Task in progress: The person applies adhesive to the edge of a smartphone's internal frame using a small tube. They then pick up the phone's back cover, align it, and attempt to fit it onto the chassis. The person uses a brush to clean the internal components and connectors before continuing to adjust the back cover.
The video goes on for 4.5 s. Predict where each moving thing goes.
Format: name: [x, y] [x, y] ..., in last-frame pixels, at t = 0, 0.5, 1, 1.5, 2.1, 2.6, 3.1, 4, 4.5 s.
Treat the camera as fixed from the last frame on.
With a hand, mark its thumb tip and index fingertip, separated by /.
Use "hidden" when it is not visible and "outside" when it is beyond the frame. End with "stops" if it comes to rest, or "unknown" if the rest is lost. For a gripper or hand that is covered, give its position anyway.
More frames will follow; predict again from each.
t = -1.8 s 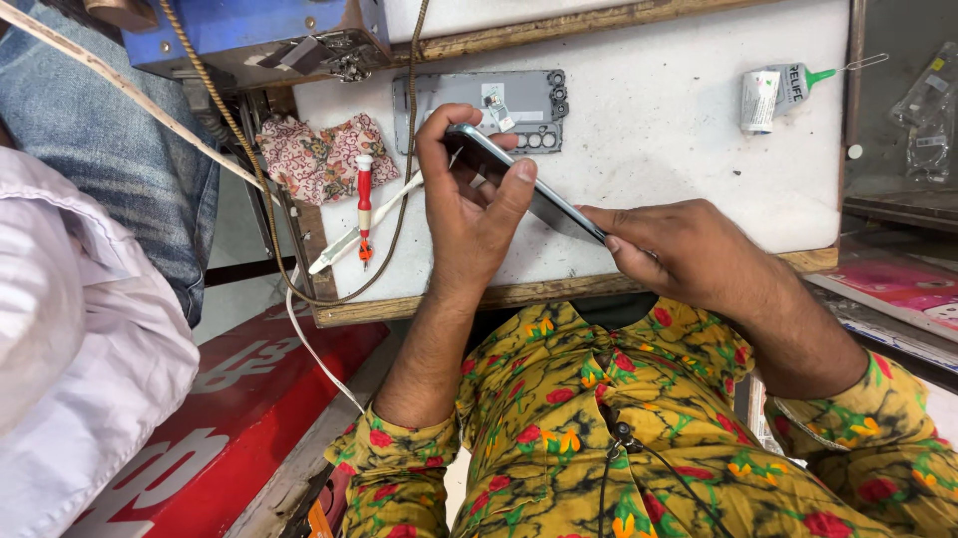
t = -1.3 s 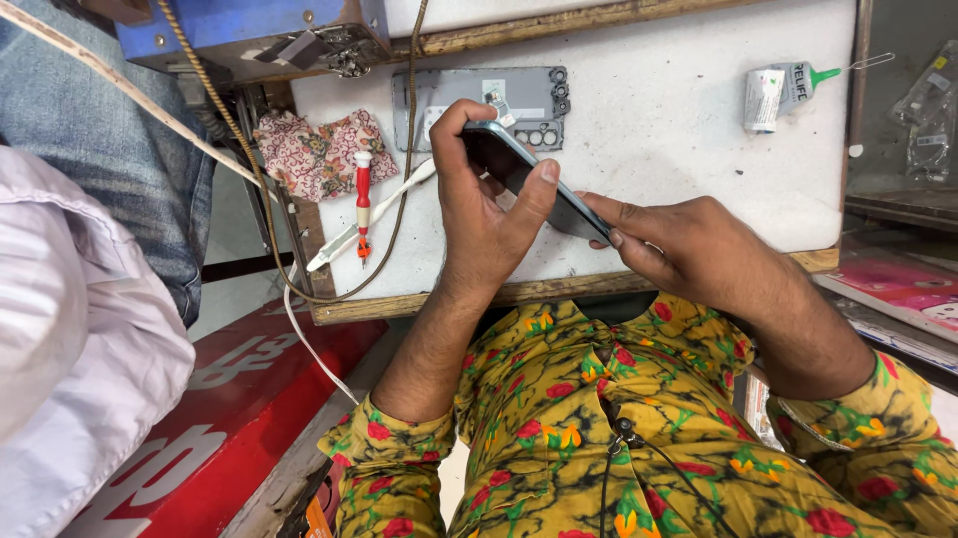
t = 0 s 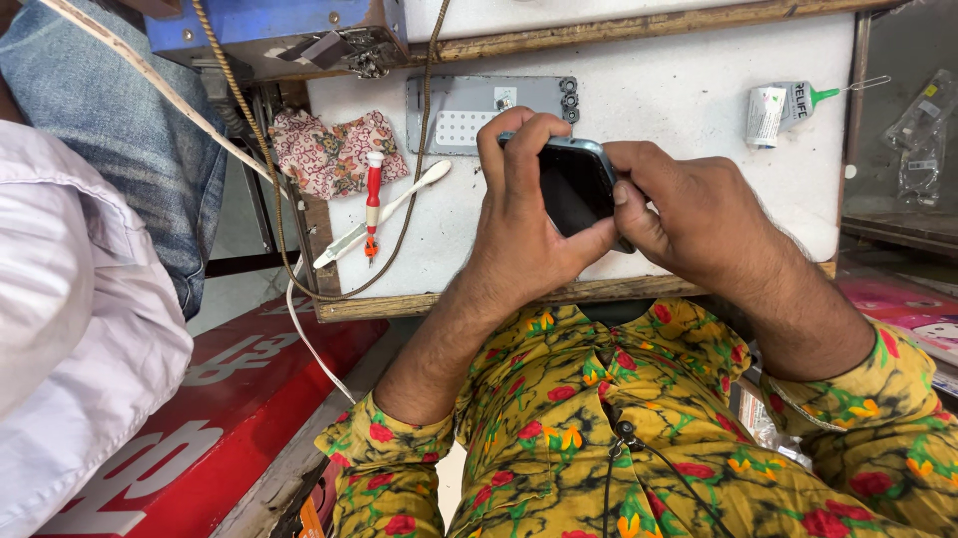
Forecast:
smartphone chassis with circuit board: [576, 185] [586, 187] [606, 191] [623, 201] [559, 212] [541, 209] [550, 203] [566, 191] [558, 178]
light blue phone mid-frame: [602, 161] [595, 174] [607, 182] [623, 193] [559, 203] [541, 208] [550, 201] [563, 176] [578, 154]
left hand: [615, 217]/[558, 122] [604, 219]/[583, 152] [608, 229]/[627, 163] [619, 225]/[611, 176] [561, 219]/[599, 182] [512, 191]/[484, 177] [557, 200]/[529, 176] [598, 230]/[599, 174] [623, 230]/[501, 130]
right hand: [610, 195]/[608, 157] [634, 191]/[613, 158] [667, 211]/[639, 177] [703, 233]/[653, 188] [672, 235]/[635, 195] [630, 241]/[596, 214] [648, 256]/[611, 216] [621, 227]/[624, 201] [608, 210]/[603, 172]

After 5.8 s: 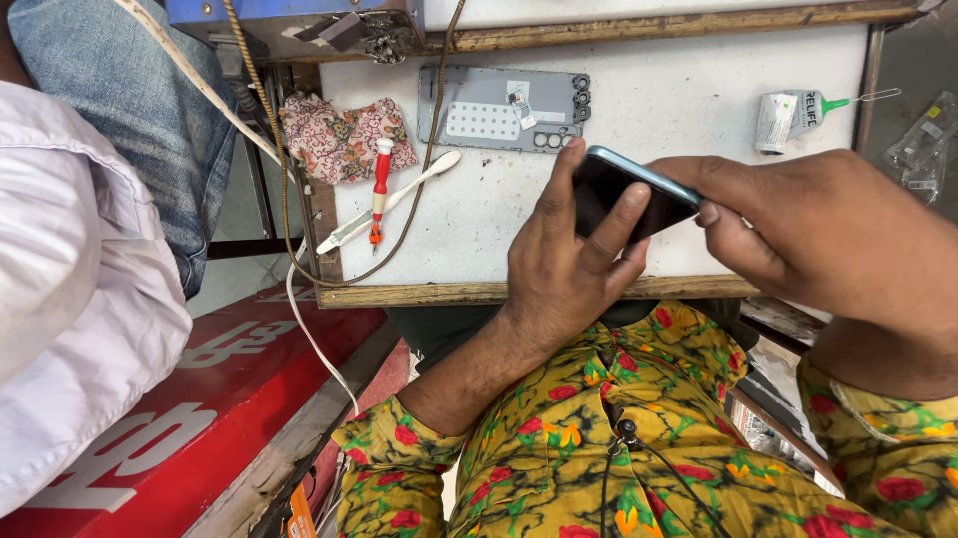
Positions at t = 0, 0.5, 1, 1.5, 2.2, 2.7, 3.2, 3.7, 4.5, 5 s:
smartphone chassis with circuit board: [629, 197] [635, 193] [610, 167] [614, 196] [621, 198] [619, 193] [624, 187] stops
light blue phone mid-frame: [644, 173] [646, 169] [619, 167] [617, 195] [627, 194] [463, 146] [464, 163] [451, 158] [477, 169] [473, 182]
small black phone component: hidden hidden hidden hidden hidden [607, 254] [607, 254] [619, 262] [570, 304] [496, 258]
left hand: [641, 238]/[639, 186] [637, 234]/[667, 192] [630, 245]/[567, 114] [555, 165]/[611, 153] [568, 267]/[557, 184] [412, 221]/[443, 203] [400, 218]/[426, 208] [417, 235]/[442, 221] [569, 315]/[570, 285] [493, 269]/[488, 245]
right hand: [709, 218]/[660, 166] [708, 203]/[676, 163] [642, 142]/[609, 96] [676, 135]/[670, 84] [733, 144]/[694, 119] [718, 157]/[715, 113] [611, 283]/[630, 248] [622, 276]/[631, 252] [590, 304]/[571, 257] [605, 287]/[583, 254]

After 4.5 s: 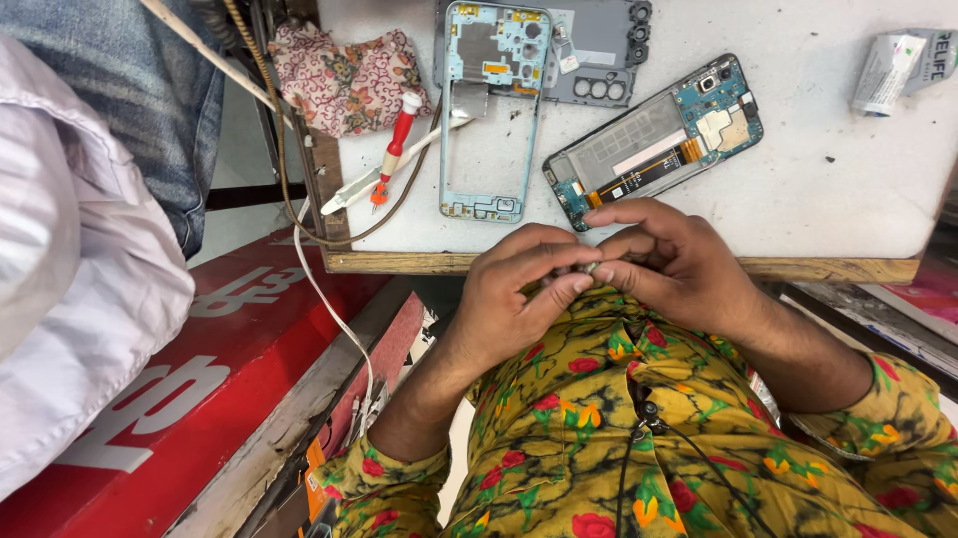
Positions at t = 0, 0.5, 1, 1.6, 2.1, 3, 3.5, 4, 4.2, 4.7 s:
light blue phone mid-frame: [491, 112] [486, 127] [513, 185] [463, 156] [468, 155] [464, 147] [468, 147] [512, 187] stops
small black phone component: [587, 269] [508, 215] [495, 242] hidden hidden hidden hidden hidden hidden hidden
left hand: [585, 281]/[589, 249] [504, 227]/[500, 200] [496, 254]/[486, 235] [473, 207]/[456, 191] [489, 253]/[490, 224] [488, 247]/[490, 226] [482, 247]/[491, 227] [575, 19]/outside [563, 18]/outside [560, 8]/outside
right hand: [608, 270]/[591, 218] [627, 252]/[605, 214] [626, 253]/[603, 222] [627, 256]/[606, 232] [631, 255]/[611, 232] [639, 246]/[616, 228] [675, 236]/[654, 223] [824, 109]/[808, 103] [808, 114]/[791, 105] [813, 118]/[792, 107]

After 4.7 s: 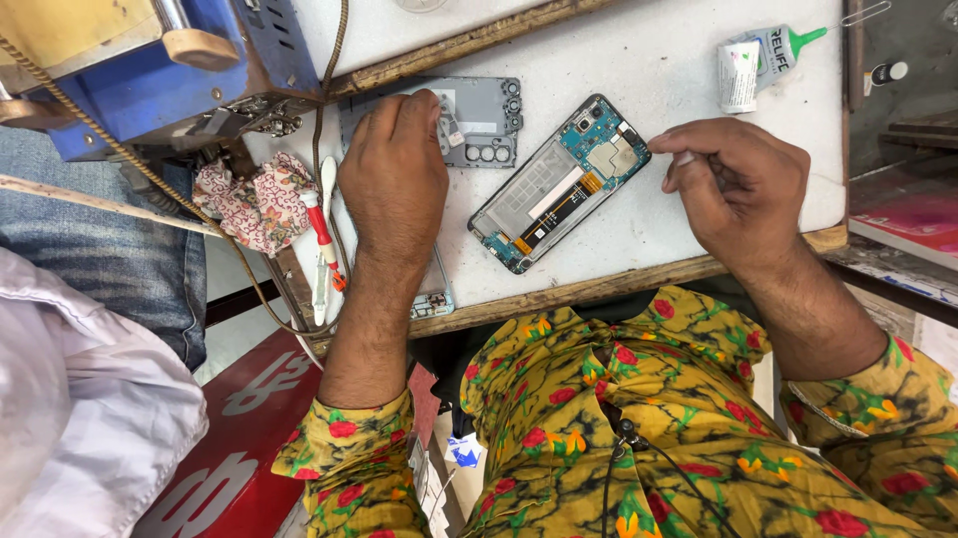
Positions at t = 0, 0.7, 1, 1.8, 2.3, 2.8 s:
white toothbrush: [323, 242] [323, 242] [323, 242] [324, 222] [326, 229] [257, 243]
red precision screwdriver: [323, 239] [323, 239] [323, 239] [305, 247] [319, 213] [319, 213]
left hand: [435, 114]/[427, 99] [435, 124]/[426, 103] [452, 140]/[449, 132] [309, 258]/[298, 243] [328, 256]/[307, 237] [272, 260]/[251, 240]
right hand: [691, 148]/[667, 144] [671, 181]/[648, 174] [665, 183]/[643, 178] [650, 178]/[634, 177] [656, 190]/[634, 181] [651, 188]/[629, 179]

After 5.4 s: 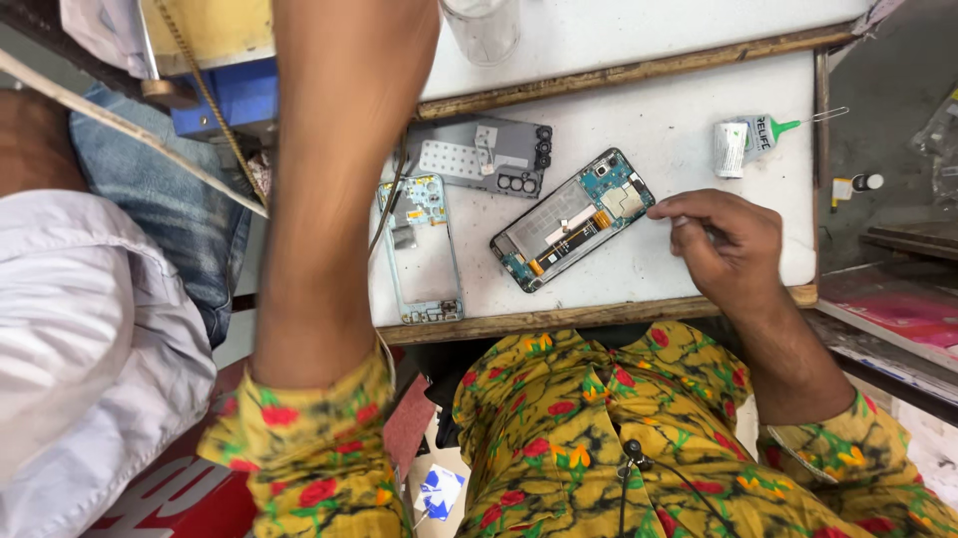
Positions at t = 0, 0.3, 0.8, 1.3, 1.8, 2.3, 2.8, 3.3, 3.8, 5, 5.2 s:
smartphone chassis with circuit board: [573, 220] [573, 220] [591, 216] [592, 218] [588, 209] [591, 213] [592, 205] [590, 202] [590, 202] [582, 207] [581, 205]
white toothbrush: hidden [540, 356] [571, 221] [563, 210] [573, 195] [547, 204] [584, 188] [568, 194] [577, 192] [548, 191] [561, 222]
right hand: [683, 214]/[661, 204] [685, 210]/[664, 202] [669, 220]/[641, 213] [666, 221]/[636, 217] stops

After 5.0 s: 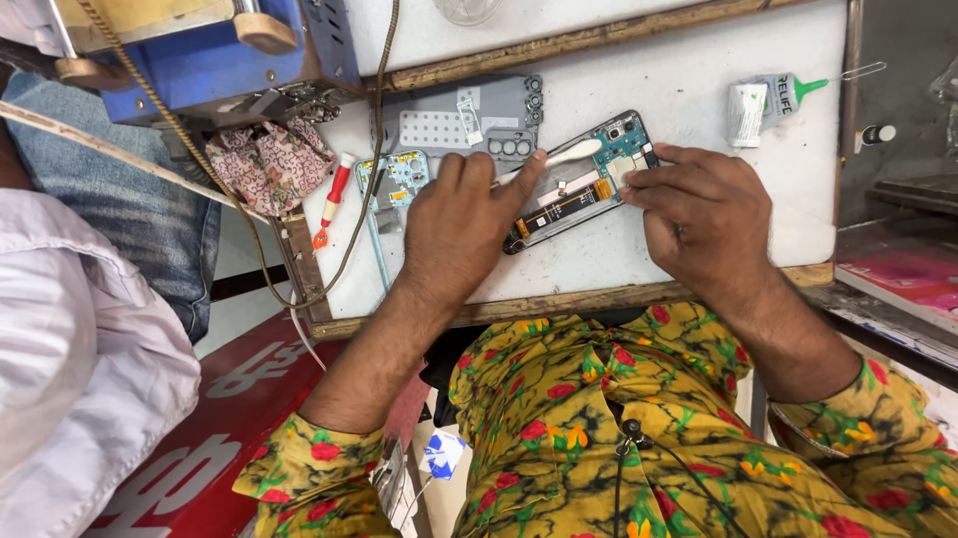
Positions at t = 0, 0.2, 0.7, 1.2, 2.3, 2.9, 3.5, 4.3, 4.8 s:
white toothbrush: [536, 164] [550, 197] [555, 202] [566, 213] [572, 223] [554, 200] [568, 213] [559, 211] [568, 228]
left hand: [513, 204]/[545, 162] [518, 222]/[555, 175] [521, 235]/[551, 178] [535, 255]/[557, 192] [540, 259]/[560, 197] [534, 254]/[555, 194] [542, 256]/[561, 196] [534, 257]/[550, 193] [535, 260]/[553, 202]
right hand: [657, 197]/[628, 197] [660, 199]/[631, 197] [659, 198]/[629, 197] [656, 200]/[627, 203] [678, 184]/[641, 182] stops

